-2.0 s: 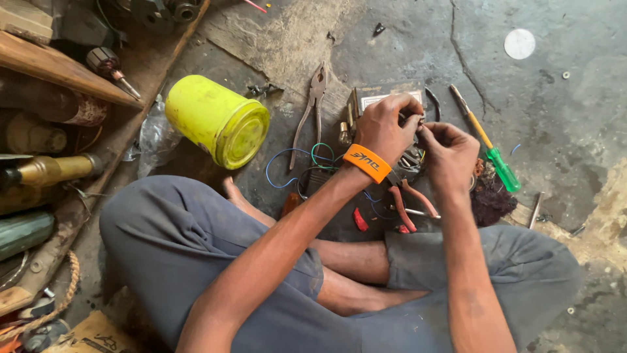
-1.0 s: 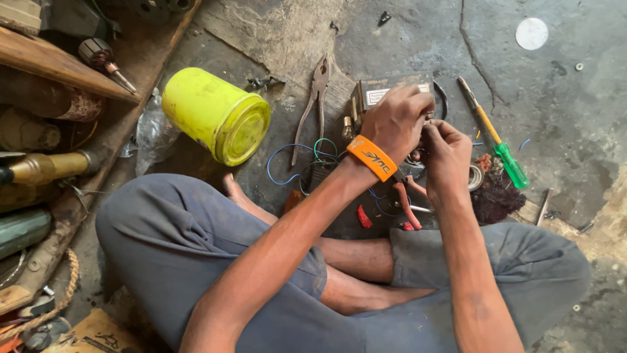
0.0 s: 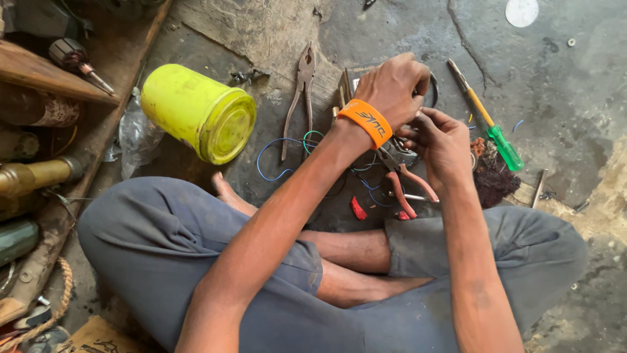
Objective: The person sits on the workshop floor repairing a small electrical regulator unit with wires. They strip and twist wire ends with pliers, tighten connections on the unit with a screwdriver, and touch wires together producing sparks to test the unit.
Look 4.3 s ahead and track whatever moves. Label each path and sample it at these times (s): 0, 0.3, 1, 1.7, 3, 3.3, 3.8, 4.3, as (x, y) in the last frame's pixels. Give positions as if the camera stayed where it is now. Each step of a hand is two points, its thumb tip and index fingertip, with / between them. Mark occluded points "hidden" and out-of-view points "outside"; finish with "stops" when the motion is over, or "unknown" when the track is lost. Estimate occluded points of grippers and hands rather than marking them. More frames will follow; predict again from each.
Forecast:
green-handled screwdriver with yellow shaft: (486, 117) (486, 117) (486, 117) (486, 117) (486, 117) (533, 141) (534, 302) (551, 286)
long black wire: (435, 94) (436, 95) (434, 93) hidden (431, 112) (439, 116) (443, 115) (446, 117)
left hand: (416, 91)/(415, 90) (417, 91)/(416, 90) (420, 97)/(420, 93) (419, 86)/(422, 83) (412, 100)/(411, 104) (418, 107)/(416, 107) (420, 112)/(417, 107) (424, 111)/(421, 105)
right hand: (420, 115)/(412, 111) (415, 115)/(406, 111) (428, 101)/(427, 104) (424, 110)/(424, 100) (490, 145)/(509, 125) (509, 134)/(517, 125) (451, 222)/(466, 202) (462, 214)/(468, 199)

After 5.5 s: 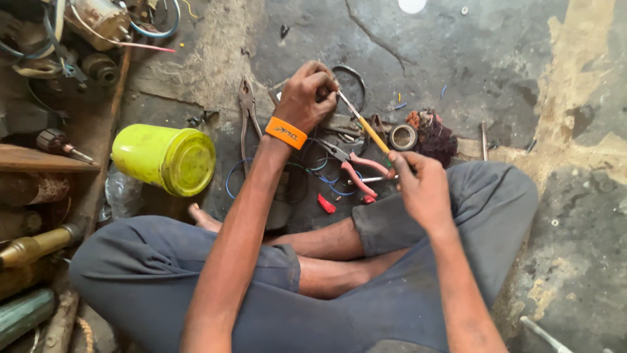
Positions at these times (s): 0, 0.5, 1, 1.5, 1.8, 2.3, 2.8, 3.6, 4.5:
green-handled screwdriver with yellow shaft: (378, 140) (376, 134) (372, 134) (371, 136) (372, 134) (373, 134) (374, 133) (364, 130) (365, 135)
black battery unit with white label: (297, 98) (312, 92) (308, 92) (308, 92) (309, 91) (307, 93) (307, 92) (303, 92) (302, 96)
left hand: (334, 94)/(332, 89) (332, 89)/(327, 61) (326, 83)/(322, 82) (325, 84)/(321, 82) (327, 85)/(323, 83) (329, 95)/(328, 88) (313, 104)/(327, 88) (315, 117)/(322, 94) (315, 125)/(325, 96)
right hand: (391, 157)/(388, 162) (392, 152)/(398, 150) (383, 155)/(395, 153) (387, 155)/(392, 157) (382, 155)/(393, 153) (386, 156)/(392, 156) (391, 154)/(390, 161) (377, 154)/(387, 151) (375, 161)/(392, 156)

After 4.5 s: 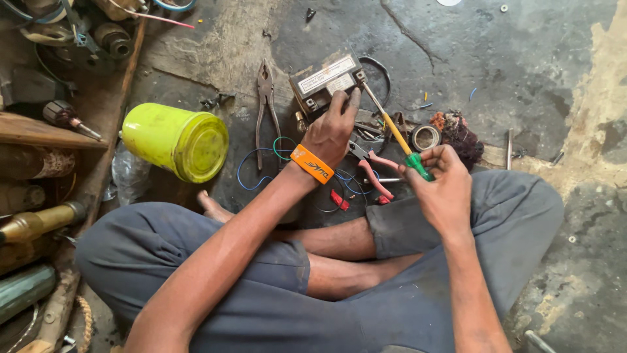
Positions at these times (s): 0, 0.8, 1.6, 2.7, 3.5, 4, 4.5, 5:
left hand: (340, 120)/(355, 90) (374, 116)/(377, 89) (376, 94)/(366, 99) (373, 55)/(377, 52) (345, 78)/(356, 70) (346, 86)/(351, 86) (343, 89)/(354, 84) (351, 77)/(359, 76)
right hand: (402, 164)/(419, 160) (410, 160)/(423, 159) (413, 162)/(424, 157) (419, 170)/(424, 147) (412, 163)/(417, 147) (409, 161)/(415, 162) (415, 154)/(409, 172) (418, 152)/(415, 169)

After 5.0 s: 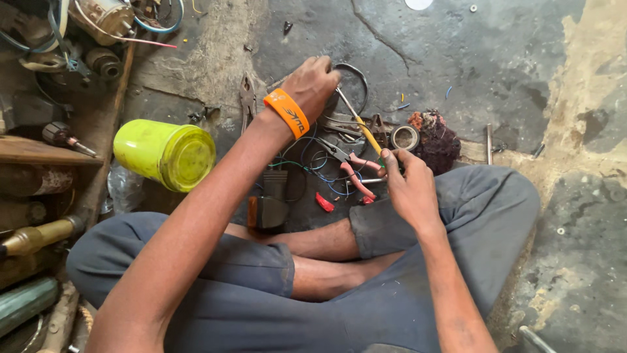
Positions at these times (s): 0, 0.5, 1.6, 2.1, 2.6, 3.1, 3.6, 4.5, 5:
green-handled screwdriver with yellow shaft: (371, 138) (369, 138) (367, 138) (370, 140) (367, 140) (364, 137) (363, 139) (374, 145) (395, 112)
black battery unit with white label: (309, 96) (309, 97) (310, 104) (310, 103) (310, 97) (312, 84) (309, 87) (282, 118) (279, 113)
left hand: (321, 84)/(328, 82) (330, 87)/(335, 85) (327, 72)/(314, 68) (327, 78)/(319, 68) (330, 89)/(322, 50) (322, 93)/(310, 53) (316, 81)/(313, 50) (316, 111)/(295, 40) (108, 265)/(30, 220)
right hand: (385, 151)/(386, 167) (381, 159)/(391, 155) (390, 154)/(385, 171) (391, 153)/(377, 163) (386, 159)/(381, 154) (388, 168)/(397, 150) (380, 158)/(386, 145) (329, 121)/(316, 119) outside

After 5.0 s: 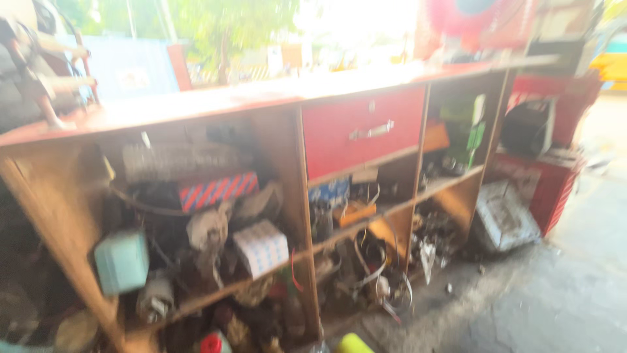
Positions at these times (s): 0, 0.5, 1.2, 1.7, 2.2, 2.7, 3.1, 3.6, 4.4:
right hand: (379, 308)/(382, 301) outside outside outside outside outside outside outside outside

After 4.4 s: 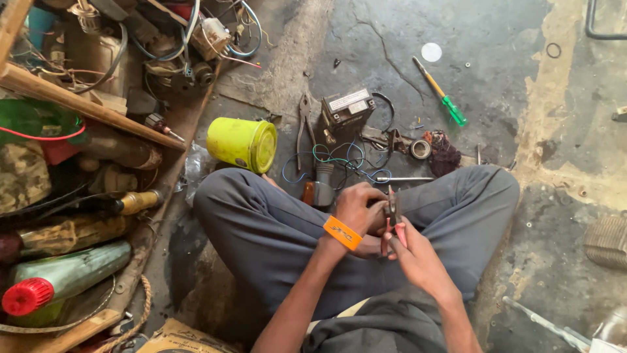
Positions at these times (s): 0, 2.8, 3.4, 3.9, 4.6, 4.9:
pink-handled needle-nose pliers: (394, 222) hidden (426, 247) (436, 242) (411, 238) (412, 231)
long black wire: (391, 140) hidden (423, 139) (421, 137) (411, 135) (405, 135)
left hand: (385, 201)/(385, 196) (419, 279)/(418, 280) (432, 233)/(425, 233) (437, 228)/(434, 239) (416, 198)/(427, 204) (396, 182)/(405, 180)
right hand: (388, 236)/(384, 231) (385, 249)/(381, 241) (432, 263)/(419, 253) (436, 253)/(432, 218) (409, 241)/(406, 237) (408, 247)/(403, 231)

